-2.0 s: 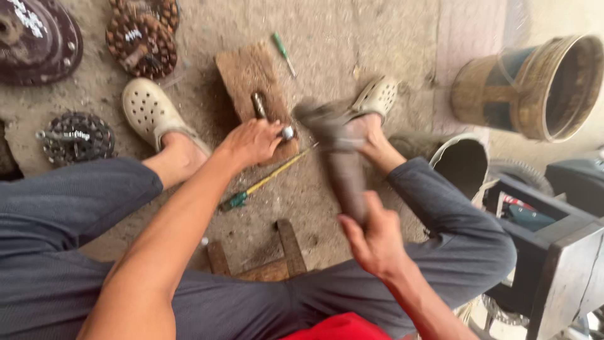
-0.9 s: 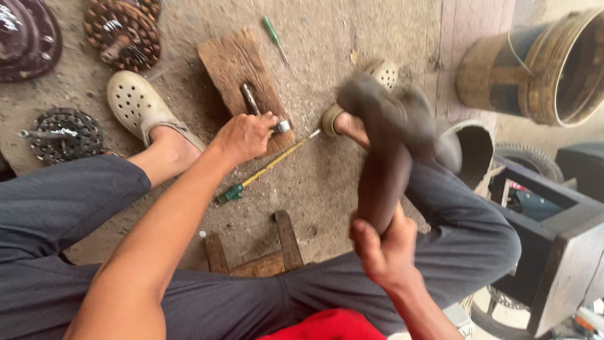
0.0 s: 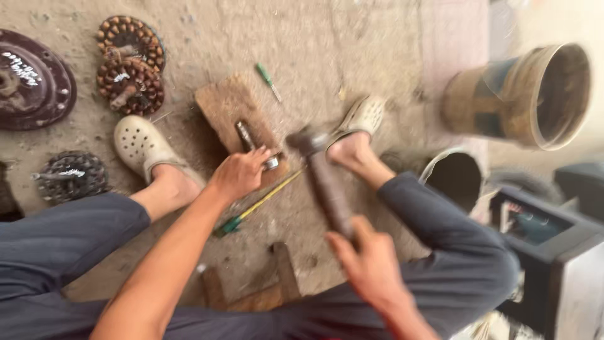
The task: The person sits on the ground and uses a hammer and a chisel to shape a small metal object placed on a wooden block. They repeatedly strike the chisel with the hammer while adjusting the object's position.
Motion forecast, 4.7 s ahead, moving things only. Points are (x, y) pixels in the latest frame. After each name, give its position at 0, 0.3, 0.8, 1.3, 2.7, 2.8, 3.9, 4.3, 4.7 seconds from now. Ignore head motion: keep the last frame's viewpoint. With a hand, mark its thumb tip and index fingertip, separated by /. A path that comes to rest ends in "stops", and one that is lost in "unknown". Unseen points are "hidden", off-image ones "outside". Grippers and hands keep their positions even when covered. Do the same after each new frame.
ball-peen hammer with wooden handle: (325, 184) (322, 180) (385, 192) (302, 196) (347, 194) (361, 202) (349, 209) (352, 200) (350, 199)
chisel with blue taped grip: (270, 163) (269, 153) (273, 146) (265, 162) (262, 149) (264, 152) (236, 136) (240, 121) (259, 133)
left hand: (260, 152)/(268, 136) (255, 147)/(266, 136) (261, 154)/(269, 140) (255, 147)/(264, 136) (256, 155)/(267, 136) (256, 157)/(268, 136) (257, 143)/(251, 136) (254, 118)/(252, 121) (271, 134)/(265, 146)
right hand: (337, 228)/(347, 226) (337, 224)/(351, 218) (341, 236)/(347, 222) (322, 231)/(335, 223) (343, 231)/(346, 235) (351, 234)/(352, 240) (345, 231)/(346, 241) (346, 228)/(346, 235) (343, 227)/(345, 235)

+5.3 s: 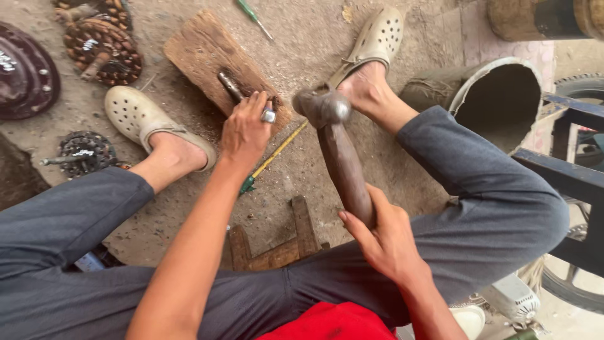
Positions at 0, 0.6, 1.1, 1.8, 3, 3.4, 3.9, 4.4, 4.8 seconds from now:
ball-peen hammer with wooden handle: (342, 161) (304, 147) (351, 141) (325, 101) (299, 142) stops
chisel with blue taped grip: (268, 114) (268, 101) (273, 99) (246, 88) (324, 142) (326, 122) (324, 120) (293, 124) (273, 112)
left hand: (267, 103)/(263, 88) (269, 109)/(259, 84) (274, 118)/(262, 92) (262, 88)/(261, 88) (279, 139)/(286, 129) (263, 114)/(252, 100) (255, 115)/(248, 100) (260, 121)/(247, 93) (260, 125)/(244, 89)
right hand: (344, 212)/(356, 188) (319, 196)/(332, 173) (328, 196)/(340, 177) (318, 117)/(326, 129) (328, 147)/(323, 135) (329, 128)/(325, 116) (329, 125)/(326, 113) (301, 134)/(295, 115) (278, 106)/(273, 97)

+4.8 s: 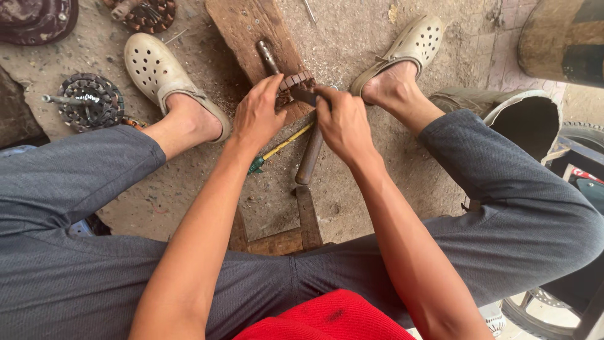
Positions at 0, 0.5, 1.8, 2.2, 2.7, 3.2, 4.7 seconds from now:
ball-peen hammer with wooden handle: (314, 142) (314, 142) (343, 107) (332, 147) (375, 142) (399, 116) (337, 152)
chisel with blue taped grip: (311, 98) (295, 91) (297, 89) (301, 88) (304, 91) (287, 94) (306, 95)
left hand: (284, 111)/(276, 71) (295, 106)/(276, 69) (294, 90)/(297, 64) (294, 93)/(301, 69) (296, 106)/(301, 79) (294, 93)/(298, 77) (276, 112)/(276, 84)
right hand: (319, 93)/(313, 83) (304, 86)/(303, 93) (330, 121)/(330, 132) (341, 191)/(340, 202) (361, 206)/(359, 208) (393, 164)/(386, 174) (322, 111)/(315, 96)

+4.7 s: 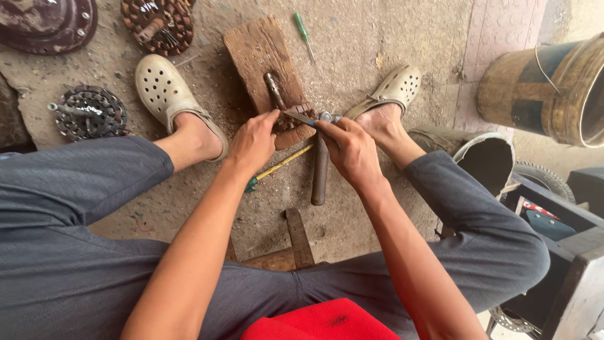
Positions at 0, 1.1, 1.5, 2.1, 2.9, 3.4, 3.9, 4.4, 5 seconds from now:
ball-peen hammer with wooden handle: (321, 161) (321, 161) (321, 161) (321, 161) (321, 161) (321, 161) (324, 146) (340, 129) (348, 140)
chisel with blue taped grip: (309, 121) hidden hidden hidden (301, 122) (290, 121) (280, 120) (293, 115) (304, 108)
small slotted metal stator with shaft: (291, 112) hidden hidden (272, 145) (294, 119) (295, 97) (298, 102) stops
left hand: (274, 135)/(276, 109) (246, 93)/(251, 66) (249, 58)/(253, 22) (274, 76)/(271, 38) (276, 133)/(271, 111) (314, 121)/(294, 105) (291, 110)/(279, 93) (303, 112)/(288, 97) (311, 102)/(292, 84)
right hand: (322, 136)/(316, 122) (291, 131)/(290, 112) (290, 93)/(289, 71) (299, 125)/(299, 102) (319, 124)/(322, 122) (296, 109)/(298, 104) (329, 134)/(341, 136) (335, 152)/(344, 156) (352, 194)/(357, 197)

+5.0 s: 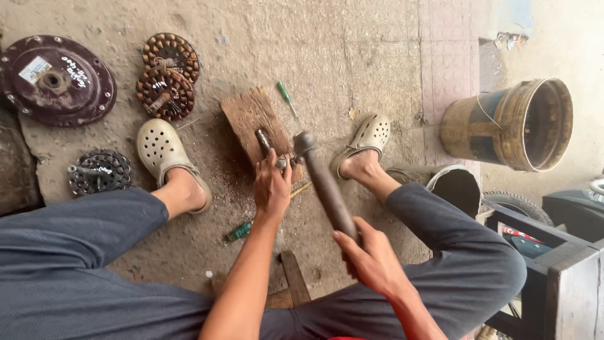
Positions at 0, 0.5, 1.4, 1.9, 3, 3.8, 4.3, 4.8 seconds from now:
ball-peen hammer with wooden handle: (325, 187) (332, 203) (324, 172) (302, 205) stops
chisel with blue taped grip: (281, 163) (285, 167) (257, 156) (257, 151) (293, 161) (291, 174) (301, 182) (296, 184)
left hand: (287, 158)/(269, 143) (290, 175)/(268, 157) (267, 150)/(264, 145) (265, 155)/(264, 158) (268, 168)/(262, 156) (271, 168)/(267, 159) (268, 168)/(265, 157) (266, 168)/(264, 156)
right hand: (335, 235)/(339, 238) (330, 248)/(338, 247) (323, 200)/(323, 208) (315, 197)/(320, 187) (304, 168)/(298, 157) (291, 176)/(293, 181) (305, 185)/(299, 183) (304, 187)/(298, 182)

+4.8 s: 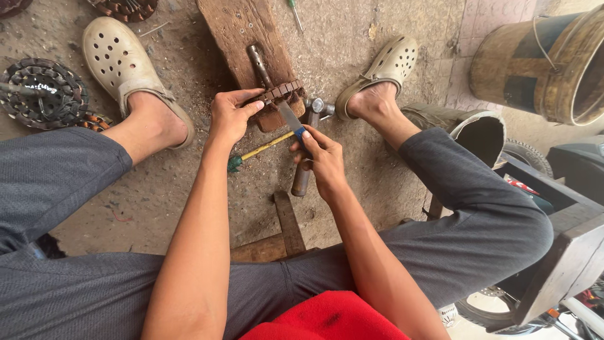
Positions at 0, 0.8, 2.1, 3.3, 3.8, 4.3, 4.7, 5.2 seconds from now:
ball-peen hammer with wooden handle: (304, 161) (304, 161) (304, 161) (336, 144) (354, 165) (320, 165) (318, 176) (341, 182)
chisel with blue taped grip: (298, 130) (306, 124) hidden (270, 110) (290, 102) (286, 101) (277, 127) (286, 105)
left hand: (263, 104)/(262, 89) (264, 106)/(262, 91) (277, 106)/(279, 102) (259, 105)/(279, 90) (277, 109)/(289, 88) (279, 109)/(289, 84) (269, 116)/(290, 91) (278, 113)/(287, 93)
right hand: (307, 135)/(300, 127) (308, 132)/(306, 117) (279, 115)/(265, 92) (342, 180)/(337, 192) (337, 224)/(338, 218) (329, 212)/(341, 209) (335, 211)/(342, 212) (329, 223)/(336, 219)

